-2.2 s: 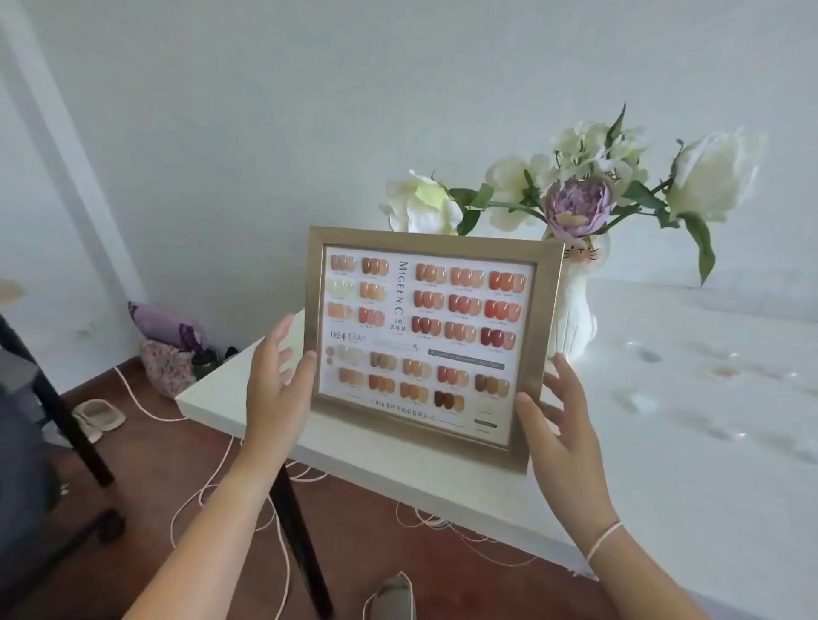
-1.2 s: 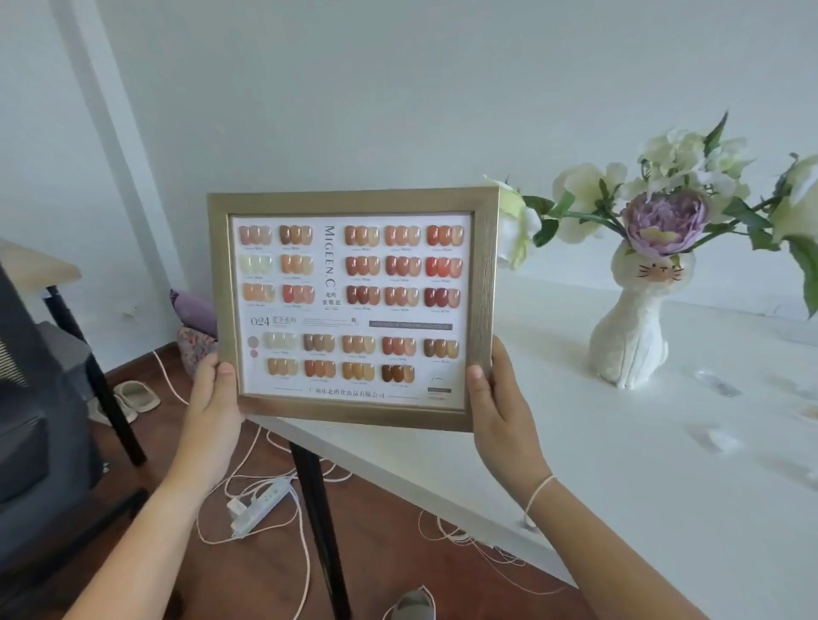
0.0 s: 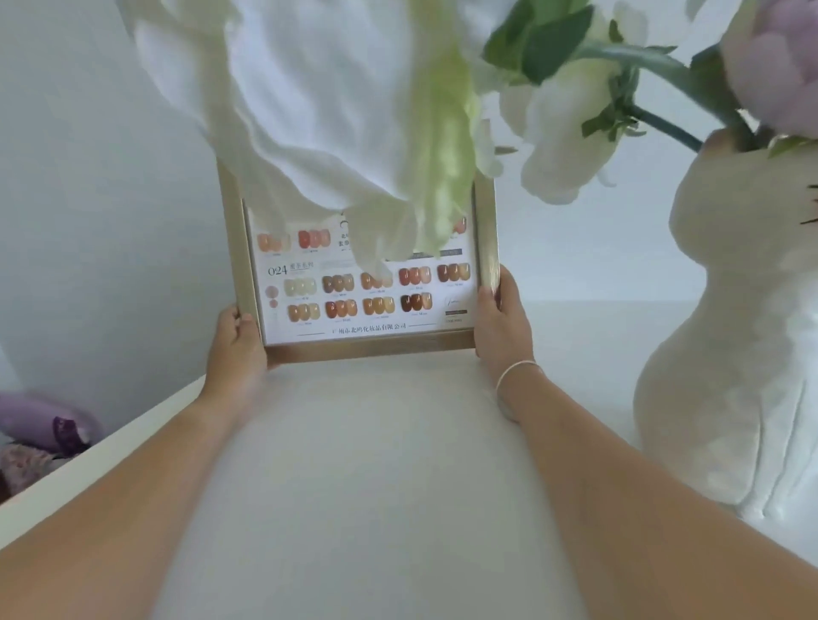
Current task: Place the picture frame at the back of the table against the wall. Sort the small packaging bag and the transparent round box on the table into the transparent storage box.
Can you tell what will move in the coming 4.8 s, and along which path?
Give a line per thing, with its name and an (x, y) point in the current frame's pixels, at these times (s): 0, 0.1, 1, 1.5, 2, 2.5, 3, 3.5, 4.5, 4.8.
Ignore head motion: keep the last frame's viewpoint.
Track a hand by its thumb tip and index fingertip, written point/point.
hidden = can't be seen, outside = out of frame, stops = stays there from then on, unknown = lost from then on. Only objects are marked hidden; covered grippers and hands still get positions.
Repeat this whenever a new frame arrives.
gold picture frame with nail color chart: (363, 243) (379, 244) (400, 260) (412, 275) stops
left hand: (244, 312)/(256, 300) (264, 305)/(274, 296) (296, 313)/(291, 289) (262, 366)/(258, 327) (390, 605)/(397, 481) outside outside unknown
right hand: (487, 289)/(475, 267) (497, 287)/(485, 266) (513, 288)/(531, 265) (456, 359)/(469, 302) outside unknown

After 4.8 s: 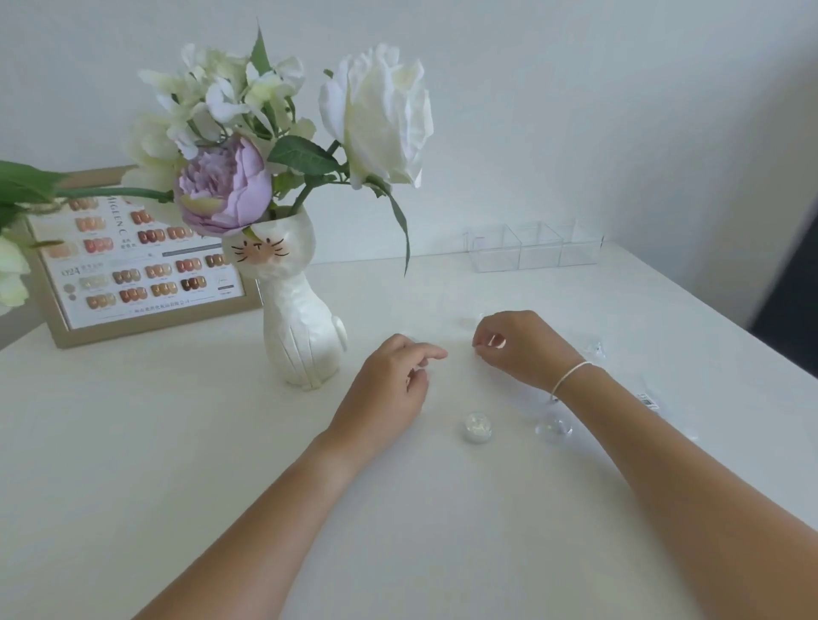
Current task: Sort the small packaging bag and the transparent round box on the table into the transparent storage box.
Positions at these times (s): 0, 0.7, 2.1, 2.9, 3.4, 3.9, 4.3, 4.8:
small bag of white pieces: (419, 368) (506, 220) hidden hidden hidden hidden hidden hidden
small bag of gold pieces: (496, 341) (544, 293) (528, 254) (497, 265) stops
small bag of silver pieces: hidden hidden (421, 335) (429, 316) (458, 271) (502, 218) (507, 255) (507, 255)
small clear round jar: (531, 331) (531, 331) (531, 331) (531, 331) (531, 331) (531, 331) (531, 331) (536, 315)
left hand: (416, 366)/(446, 354) (486, 221)/(496, 220) (418, 339)/(431, 322) (410, 315)/(427, 300) (437, 275)/(445, 267) (475, 216)/(485, 211) (479, 231)/(480, 220) (480, 293)/(493, 287)
right hand: (480, 344)/(474, 350) (570, 280)/(568, 280) (555, 240)/(550, 239) (513, 230)/(501, 235) (560, 303)/(553, 300) (550, 307)/(540, 299) (551, 305)/(539, 299) (517, 328)/(511, 314)

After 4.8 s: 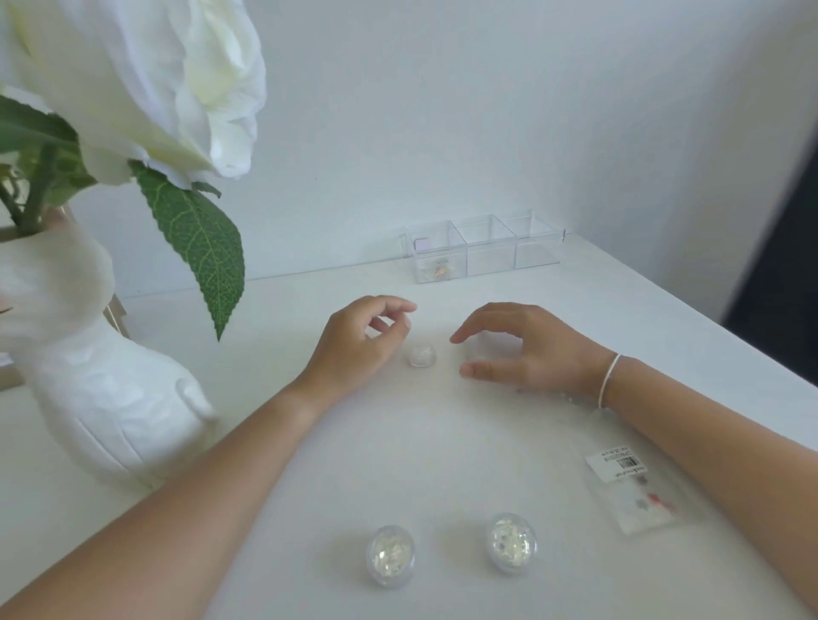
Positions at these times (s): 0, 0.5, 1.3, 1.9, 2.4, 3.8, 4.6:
small clear round jar: (421, 355) (423, 350) (468, 224) (468, 247) hidden hidden hidden
small clear round jar: (483, 342) (488, 320) (524, 279) (521, 281) (520, 282) (486, 211) (481, 235)
left hand: (408, 318)/(423, 309) (428, 357)/(436, 344) (473, 232)/(472, 228) (465, 241)/(464, 234) (458, 232)/(458, 235) (428, 256)/(423, 237) (430, 256)/(425, 237)
right hand: (456, 368)/(448, 346) (476, 326)/(471, 312) (514, 284)/(516, 274) (509, 286)/(513, 274) (507, 286)/(512, 274) (483, 209)/(482, 208) (480, 227)/(479, 233)

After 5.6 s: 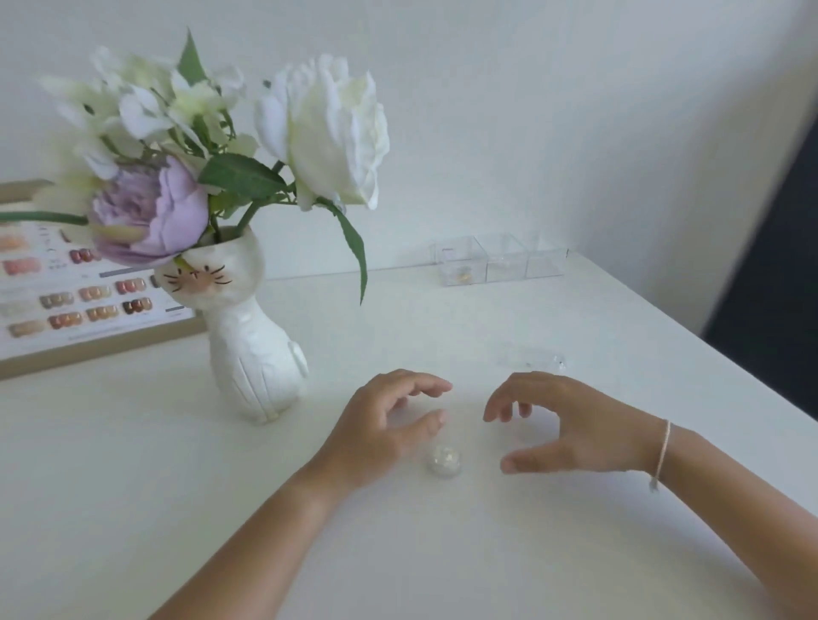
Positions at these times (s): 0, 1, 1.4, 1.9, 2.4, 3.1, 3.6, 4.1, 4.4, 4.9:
round clear jar of glitter flakes: (444, 460) (487, 285) (492, 229) (501, 267) (513, 259) stops
round clear jar of glitter flakes: hidden (551, 284) (565, 273) (569, 278) (564, 275) (515, 237) (508, 260) (505, 269) stops
left hand: (447, 414)/(458, 392) (493, 290)/(495, 279) (494, 236)/(493, 232) (498, 270)/(487, 258) (468, 229)/(468, 218) (459, 265)/(453, 249) (457, 265)/(451, 249) (458, 266)/(453, 249) (456, 264)/(452, 244) (552, 360)/(542, 333)
right hand: (496, 469)/(487, 430) (542, 291)/(540, 276) (557, 278)/(562, 264) (559, 280)/(568, 270) (556, 278)/(564, 267) (511, 239)/(516, 234) (500, 265)/(509, 262) (489, 239)/(505, 243) (522, 321)/(538, 330) (586, 409)/(582, 377)

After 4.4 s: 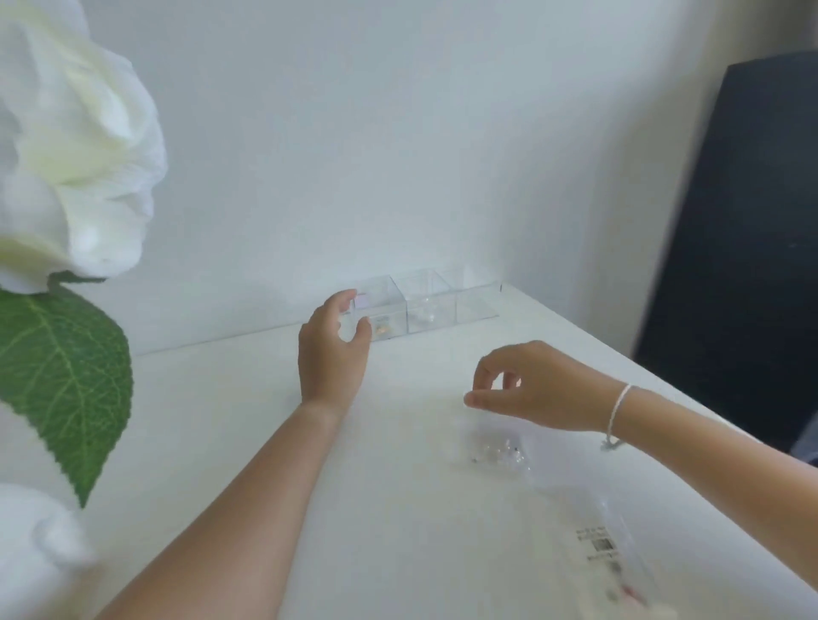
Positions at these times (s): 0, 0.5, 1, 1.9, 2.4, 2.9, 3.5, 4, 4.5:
clear bag of beads: (496, 451) (496, 451) (461, 432) (477, 251) (477, 271) (471, 303) stops
clear bag with barcode label: (603, 556) (603, 556) (570, 454) (532, 312) (532, 319) (534, 316) (528, 305) (503, 268) (461, 278)
left hand: (364, 320)/(357, 292) (508, 455)/(487, 407) (451, 415)/(453, 399) (432, 245)/(459, 211) (449, 256)/(482, 239) (439, 258)/(471, 225) (375, 289)/(351, 265) (398, 293)/(358, 272) (399, 294)/(349, 273)
right hand: (459, 398)/(482, 410) (574, 548)/(554, 479) (545, 430)/(551, 396) (550, 301)/(540, 277) (549, 311)/(537, 279) (548, 311)/(538, 276) (542, 306)/(545, 257) (516, 263)/(531, 218) (467, 259)/(462, 249)

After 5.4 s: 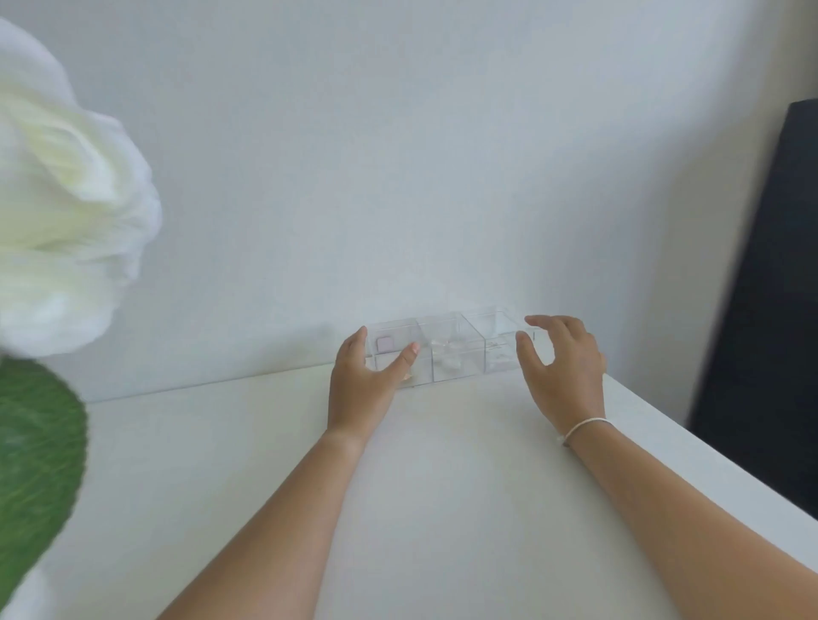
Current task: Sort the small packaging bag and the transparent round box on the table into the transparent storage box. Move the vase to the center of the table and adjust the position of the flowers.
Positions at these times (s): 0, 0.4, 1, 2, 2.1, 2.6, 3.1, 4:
white cat vase with flowers: hidden outside outside (102, 433) (152, 402) (210, 355) (206, 359) (132, 381)
left hand: (415, 343)/(364, 323) (320, 498)/(290, 432) outside (73, 505)/(83, 428) (124, 464)/(132, 396) (192, 402)/(198, 355) (190, 399)/(188, 352) outside
right hand: (522, 334)/(523, 322) (495, 442)/(494, 407) outside (137, 493)/(157, 431) (179, 454)/(200, 399) (231, 395)/(250, 357) (221, 402)/(249, 356) (170, 276)/(247, 195)

